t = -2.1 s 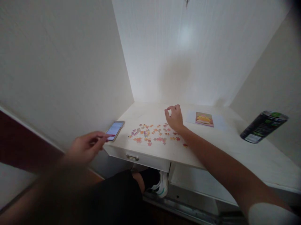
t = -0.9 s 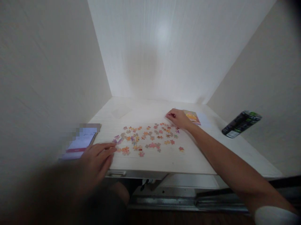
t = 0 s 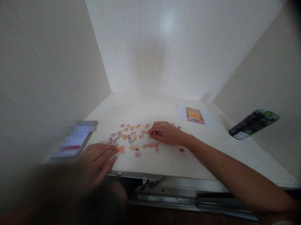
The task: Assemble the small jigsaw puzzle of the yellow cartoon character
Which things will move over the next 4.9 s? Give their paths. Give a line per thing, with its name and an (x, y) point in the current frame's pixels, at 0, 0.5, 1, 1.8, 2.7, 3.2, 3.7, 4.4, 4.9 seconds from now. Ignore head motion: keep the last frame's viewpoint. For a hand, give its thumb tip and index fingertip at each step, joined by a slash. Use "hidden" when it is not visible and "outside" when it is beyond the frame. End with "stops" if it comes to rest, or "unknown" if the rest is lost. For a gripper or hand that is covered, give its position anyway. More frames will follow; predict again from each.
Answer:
orange jigsaw section: (121, 149) (121, 149) (121, 149) (121, 149) (115, 161) (115, 160) (114, 160) (113, 159) (117, 157)
left hand: (111, 161)/(118, 153) (112, 162)/(120, 155) (109, 162)/(118, 153) (112, 163)/(121, 151) (109, 164)/(117, 158) (110, 164)/(118, 160) (111, 165)/(119, 161) (107, 161)/(115, 156) (113, 168)/(116, 158)
right hand: (153, 136)/(149, 136) (148, 143)/(142, 142) (149, 138)/(145, 136) (147, 140)/(146, 135) (124, 161)/(121, 161) (121, 165)/(116, 165) (120, 166)/(116, 167) (126, 165)/(120, 167) (127, 163)/(123, 164)

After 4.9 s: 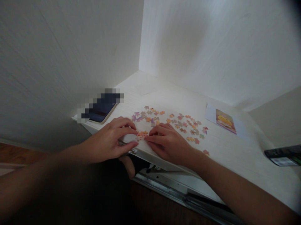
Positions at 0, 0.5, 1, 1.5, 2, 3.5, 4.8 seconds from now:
left hand: (137, 144)/(140, 136) (139, 141)/(143, 136) (139, 141)/(141, 136) (139, 142)/(140, 137) (133, 139)/(134, 135) (134, 137)/(136, 125) (140, 140)/(140, 135)

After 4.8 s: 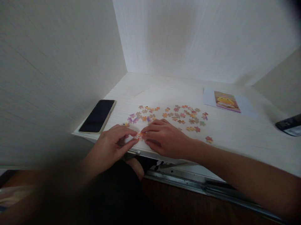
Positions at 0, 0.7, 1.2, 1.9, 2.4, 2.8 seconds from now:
orange jigsaw section: (139, 135) (139, 134) (142, 133) (141, 130) (134, 125) (134, 125)
left hand: (137, 142)/(137, 136) (135, 141)/(134, 135) (131, 131)/(131, 130) (141, 157)/(144, 137) (150, 159)/(154, 141) (155, 168)/(165, 150)
right hand: (148, 143)/(143, 142) (148, 143)/(144, 141) (173, 99)/(172, 102) (171, 112)/(177, 110) (170, 110)/(175, 110) (170, 107)/(172, 107)

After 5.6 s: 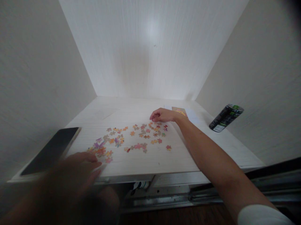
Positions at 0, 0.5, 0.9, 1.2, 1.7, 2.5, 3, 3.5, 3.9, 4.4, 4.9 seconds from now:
orange jigsaw section: (98, 151) (98, 151) (98, 151) (98, 151) hidden hidden hidden (110, 153) (104, 153) (104, 155) (97, 155)
peach jigsaw piece: hidden (151, 124) (148, 120) (140, 121) (116, 150) (116, 151) (113, 153) (112, 153) (106, 153) stops
right hand: (154, 121)/(151, 121) (153, 123)/(151, 123) (152, 120)/(150, 120) (141, 121)/(140, 122) (122, 149)/(119, 152) (120, 148)/(116, 151) (117, 150)/(116, 153) (122, 154)/(115, 157) (127, 147)/(123, 148) (126, 140)/(124, 141) (126, 137)/(124, 139)

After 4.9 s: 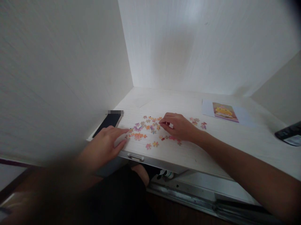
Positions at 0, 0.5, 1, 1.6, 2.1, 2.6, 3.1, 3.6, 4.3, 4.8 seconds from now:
orange jigsaw piece: hidden hidden (146, 139) (150, 146) (147, 139) (148, 138) (148, 137) (147, 137) (148, 135) (148, 135)
left hand: (126, 140)/(129, 132) (129, 138)/(131, 129) (147, 142)/(141, 133) (150, 147)/(145, 140) (142, 146)/(147, 142) (146, 144)/(148, 143) (144, 143)/(148, 141) (144, 142)/(148, 142) (132, 134)/(135, 130) (130, 134)/(135, 130)
right hand: (163, 125)/(160, 127) (162, 127)/(159, 128) (151, 147)/(149, 138) (153, 150)/(150, 146) (154, 143)/(152, 141) (153, 143)/(151, 143) (153, 143)/(150, 143) (151, 145)/(149, 144) (155, 148)/(153, 148) (170, 115)/(164, 113)

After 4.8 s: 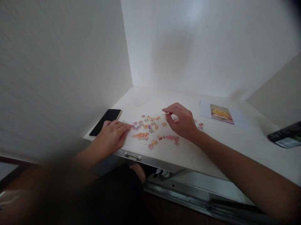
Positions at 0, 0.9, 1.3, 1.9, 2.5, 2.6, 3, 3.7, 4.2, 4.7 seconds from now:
yellow jigsaw piece: hidden (187, 136) (187, 136) (186, 135) (170, 138) (166, 138) (166, 140) stops
left hand: (128, 133)/(133, 129) (136, 133)/(137, 131) (152, 155)/(158, 153) (146, 146)/(149, 146) (155, 156)/(159, 147) (154, 155)/(157, 145) (161, 162)/(165, 147) (169, 167)/(169, 146) (172, 167)/(171, 144) (172, 164)/(172, 145)
right hand: (169, 115)/(162, 112) (182, 119)/(184, 119) (189, 118)/(191, 119) (189, 139)/(186, 135) (173, 138)/(170, 137) (170, 139)/(167, 138) (168, 141)/(167, 140) (175, 140)/(173, 137) (174, 140)/(172, 137) (173, 141)/(171, 139)

